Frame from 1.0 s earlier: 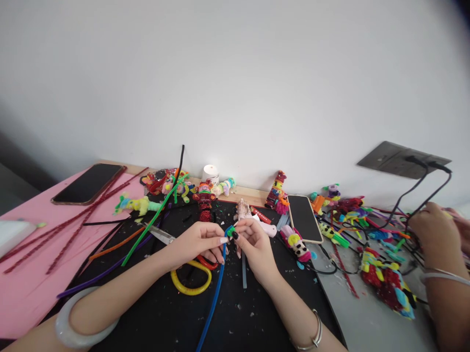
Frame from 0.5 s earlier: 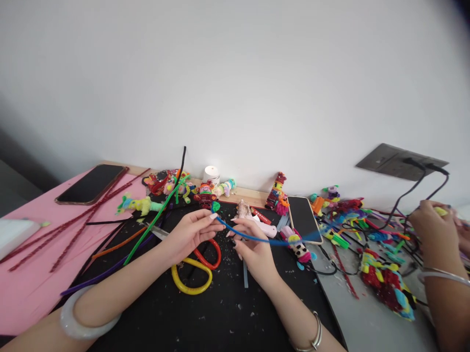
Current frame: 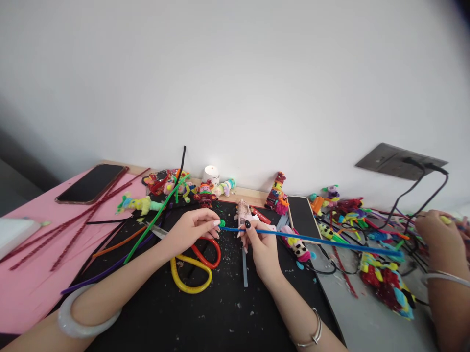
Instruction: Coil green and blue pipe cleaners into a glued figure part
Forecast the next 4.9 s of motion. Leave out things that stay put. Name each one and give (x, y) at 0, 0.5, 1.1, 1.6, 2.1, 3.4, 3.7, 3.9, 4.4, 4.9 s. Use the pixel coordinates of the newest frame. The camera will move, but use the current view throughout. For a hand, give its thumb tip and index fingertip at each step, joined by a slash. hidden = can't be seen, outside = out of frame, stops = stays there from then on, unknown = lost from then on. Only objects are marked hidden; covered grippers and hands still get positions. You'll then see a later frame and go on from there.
blue pipe cleaner with green coil: (297, 237) (299, 230) (291, 225) (294, 225) (292, 233) (283, 248) (243, 278) (240, 275) (244, 276) (244, 276)
pale pink hot glue gun: (247, 219) (247, 219) (247, 219) (247, 219) (247, 219) (265, 213) (269, 211) (253, 222) (244, 227) (243, 227)
left hand: (221, 221)/(220, 221) (222, 230)/(220, 230) (221, 230)/(223, 232) (223, 227)/(219, 229) (219, 216)/(214, 219) (211, 215)/(212, 216) stops
right hand: (247, 223)/(241, 230) (249, 221)/(242, 230) (246, 223)/(241, 232) (248, 221)/(243, 230) (241, 229)/(240, 236) (257, 218)/(255, 210) (261, 216)/(255, 221) (247, 229)/(248, 232) (241, 235)/(238, 229) (241, 235)/(239, 232)

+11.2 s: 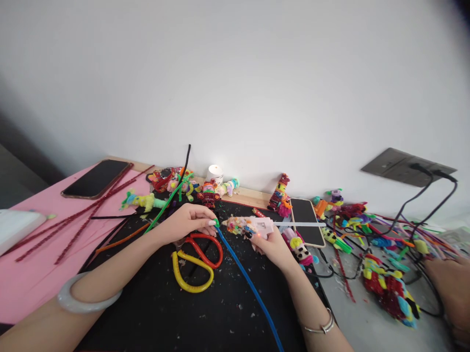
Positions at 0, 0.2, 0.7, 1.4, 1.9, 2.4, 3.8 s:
blue pipe cleaner with green coil: (248, 282) (248, 280) (256, 274) (320, 260) (322, 244) (307, 229) (296, 226)
pale pink hot glue gun: (253, 227) (257, 218) (245, 221) stops
left hand: (217, 223)/(216, 223) (216, 221)/(216, 221) (215, 213)/(214, 213) (224, 223)/(222, 219) (228, 232)/(223, 233) (230, 246)/(222, 246) (230, 256)/(223, 252)
right hand: (249, 235)/(250, 232) (256, 227)/(252, 218) (247, 235)/(246, 216) unknown

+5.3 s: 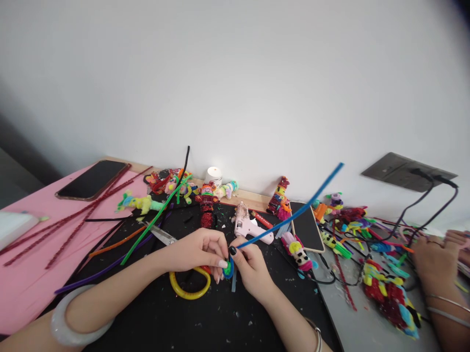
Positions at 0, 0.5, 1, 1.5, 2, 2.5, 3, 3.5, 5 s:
blue pipe cleaner with green coil: (285, 222) (273, 217) (281, 215) (321, 257) (313, 277) (309, 280) (316, 256) (312, 249) (262, 210)
left hand: (227, 267)/(224, 260) (228, 267)/(224, 259) (229, 256)/(227, 250) (226, 235)/(224, 226) (226, 235)/(224, 228) (227, 240)/(224, 234) (227, 244)/(224, 241) (229, 244)/(224, 241) (227, 258)/(222, 241)
right hand: (231, 247)/(227, 260) (229, 249)/(226, 261) (236, 241)/(232, 250) (244, 235)/(240, 241) (240, 239)/(237, 245) (239, 241)/(235, 249) (237, 242)/(234, 250) (237, 242)/(232, 249) (227, 250)/(232, 261)

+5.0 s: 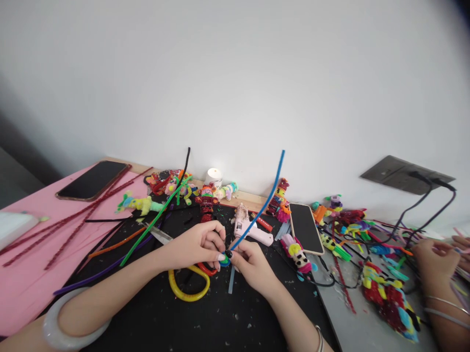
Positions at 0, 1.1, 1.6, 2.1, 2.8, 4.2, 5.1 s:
blue pipe cleaner with green coil: (261, 211) (278, 221) (277, 223) (274, 220) (269, 222) (272, 222) (285, 221)
left hand: (227, 259)/(222, 243) (226, 258)/(225, 248) (225, 256)/(223, 257) (225, 257)/(222, 258) (225, 257)/(222, 259) (224, 260)/(225, 252) (219, 237)/(222, 239)
right hand: (227, 252)/(231, 262) (235, 243)/(234, 254) (230, 248)/(231, 259) (230, 248)/(233, 260) (232, 247)/(231, 258) (229, 248)/(228, 259) (240, 236)/(240, 248)

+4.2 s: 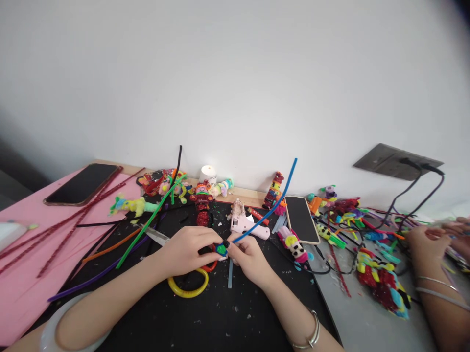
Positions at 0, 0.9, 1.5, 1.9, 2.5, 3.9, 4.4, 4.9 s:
blue pipe cleaner with green coil: (267, 215) (280, 213) (282, 214) (282, 214) (281, 213) (281, 214) (280, 214) (285, 218)
left hand: (221, 255)/(222, 248) (215, 233)/(218, 235) (208, 224)/(214, 229) (208, 224)/(216, 222) (210, 224)/(207, 239) (209, 225)/(217, 226) (205, 224)/(219, 220) (220, 248)/(225, 234)
right hand: (225, 243)/(225, 255) (236, 231)/(237, 243) (237, 229)/(239, 240) (238, 230)/(238, 240) (237, 230)/(238, 240) (238, 230)/(238, 239) (237, 230)/(238, 240) (233, 235)/(232, 245)

